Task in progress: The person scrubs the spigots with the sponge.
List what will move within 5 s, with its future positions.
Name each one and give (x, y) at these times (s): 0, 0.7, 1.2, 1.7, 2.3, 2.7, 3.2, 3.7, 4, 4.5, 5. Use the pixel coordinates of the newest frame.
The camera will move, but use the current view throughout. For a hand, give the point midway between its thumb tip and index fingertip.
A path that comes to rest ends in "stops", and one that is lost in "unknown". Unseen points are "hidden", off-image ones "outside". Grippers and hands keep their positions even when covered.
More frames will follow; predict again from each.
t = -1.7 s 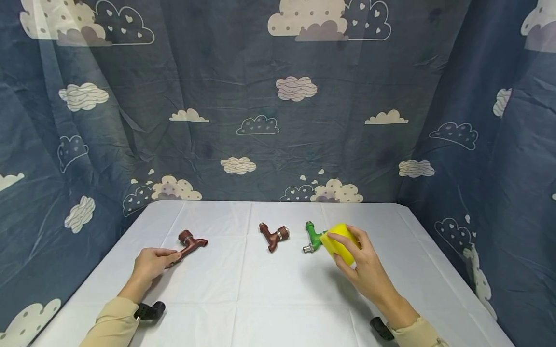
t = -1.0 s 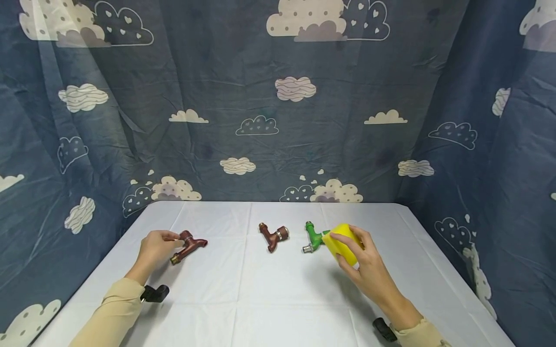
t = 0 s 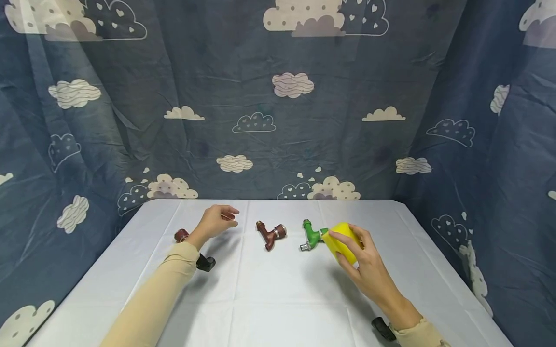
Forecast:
brown spigot: (270, 235) (270, 235) (270, 235) (271, 236) (272, 238) (273, 240) (267, 239) (265, 232) (263, 231) (262, 223) (261, 216)
yellow sponge: (341, 242) (342, 245) (342, 245) (341, 244) (339, 244) (334, 242) (324, 239) (300, 233) (287, 231) (274, 233) (270, 233)
left hand: (247, 217) (266, 224) (270, 228) (270, 229) (269, 233) (269, 236) (264, 237) stops
right hand: (342, 243) (342, 245) (342, 246) (342, 246) (339, 245) (334, 244) (323, 241) (299, 235) (287, 232) (273, 233) (268, 233)

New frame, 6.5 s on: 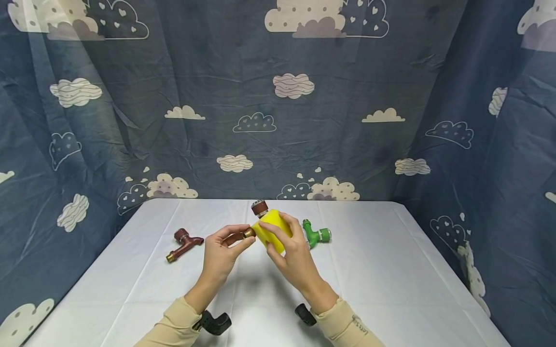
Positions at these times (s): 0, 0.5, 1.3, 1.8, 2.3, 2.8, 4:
brown spigot: (260, 214) (258, 220) (259, 226) (257, 226) (258, 213) (258, 210) (255, 220)
yellow sponge: (272, 231) (277, 228) (279, 227) (275, 227) (266, 230) (262, 233) (283, 227)
right hand: (273, 233) (278, 229) (282, 219) (277, 222) (265, 229) (263, 238) (284, 227)

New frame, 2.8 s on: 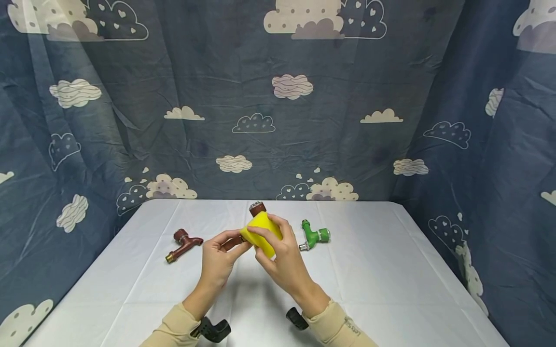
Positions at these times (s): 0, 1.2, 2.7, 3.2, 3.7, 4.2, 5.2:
brown spigot: (257, 210) (254, 220) (255, 215) (258, 211) (258, 210) (256, 215) (261, 221)
yellow sponge: (261, 233) (282, 227) (269, 228) (262, 233) (262, 233) (275, 228) (285, 216)
right hand: (262, 238) (283, 227) (270, 226) (263, 234) (263, 238) (276, 230) (294, 207)

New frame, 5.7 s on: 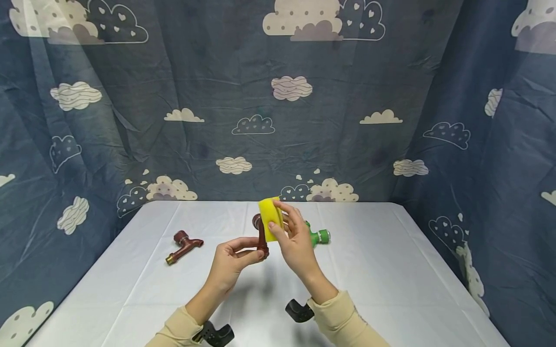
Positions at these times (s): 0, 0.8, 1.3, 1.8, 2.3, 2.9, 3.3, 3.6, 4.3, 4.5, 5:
brown spigot: (261, 229) (249, 211) (246, 216) (247, 218) (245, 223) (244, 225) (245, 227) (242, 225) (241, 223) (240, 227) (253, 248)
yellow sponge: (271, 219) (261, 227) (260, 235) (261, 236) (258, 242) (260, 241) (269, 234) (277, 230) (277, 226) (277, 230) (273, 234)
left hand: (271, 245) (266, 240) (261, 235) (249, 227) (250, 227) (247, 227) (246, 229) (244, 227) (240, 225) (241, 226) (253, 240)
right hand: (278, 211) (267, 226) (264, 235) (263, 242) (261, 250) (264, 253) (273, 246) (280, 237) (289, 217) (289, 218) (281, 223)

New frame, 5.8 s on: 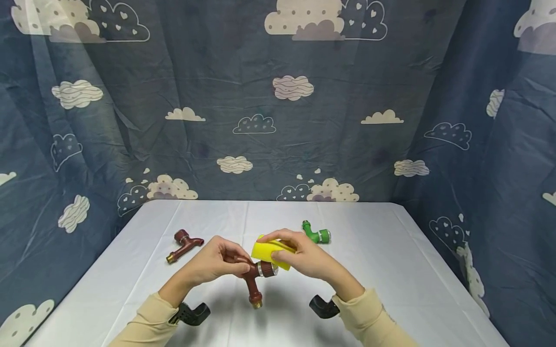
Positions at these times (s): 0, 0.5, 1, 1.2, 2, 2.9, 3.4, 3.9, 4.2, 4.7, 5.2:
brown spigot: (252, 274) (251, 261) (254, 243) (254, 242) (257, 250) (255, 267) (251, 254) (253, 243) (256, 249) (259, 263) (255, 261)
yellow sponge: (273, 253) (269, 241) (276, 230) (278, 229) (279, 234) (274, 243) (269, 241) (276, 237) (277, 235) (278, 240) (275, 239)
left hand: (259, 264) (261, 248) (257, 234) (256, 234) (260, 244) (261, 259) (255, 243) (255, 239) (257, 245) (261, 257) (259, 252)
right hand: (274, 246) (270, 249) (279, 240) (283, 236) (288, 223) (275, 240) (273, 247) (282, 231) (286, 226) (284, 230) (275, 241)

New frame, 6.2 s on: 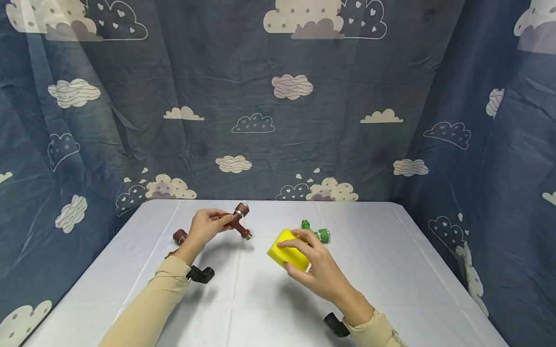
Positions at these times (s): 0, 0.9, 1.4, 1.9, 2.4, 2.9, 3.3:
yellow sponge: (289, 251) (311, 253) (318, 254) (326, 253) (330, 253) (334, 254) (341, 252)
right hand: (290, 254) (312, 257) (320, 255) (326, 253) (330, 254) (335, 253) (341, 251)

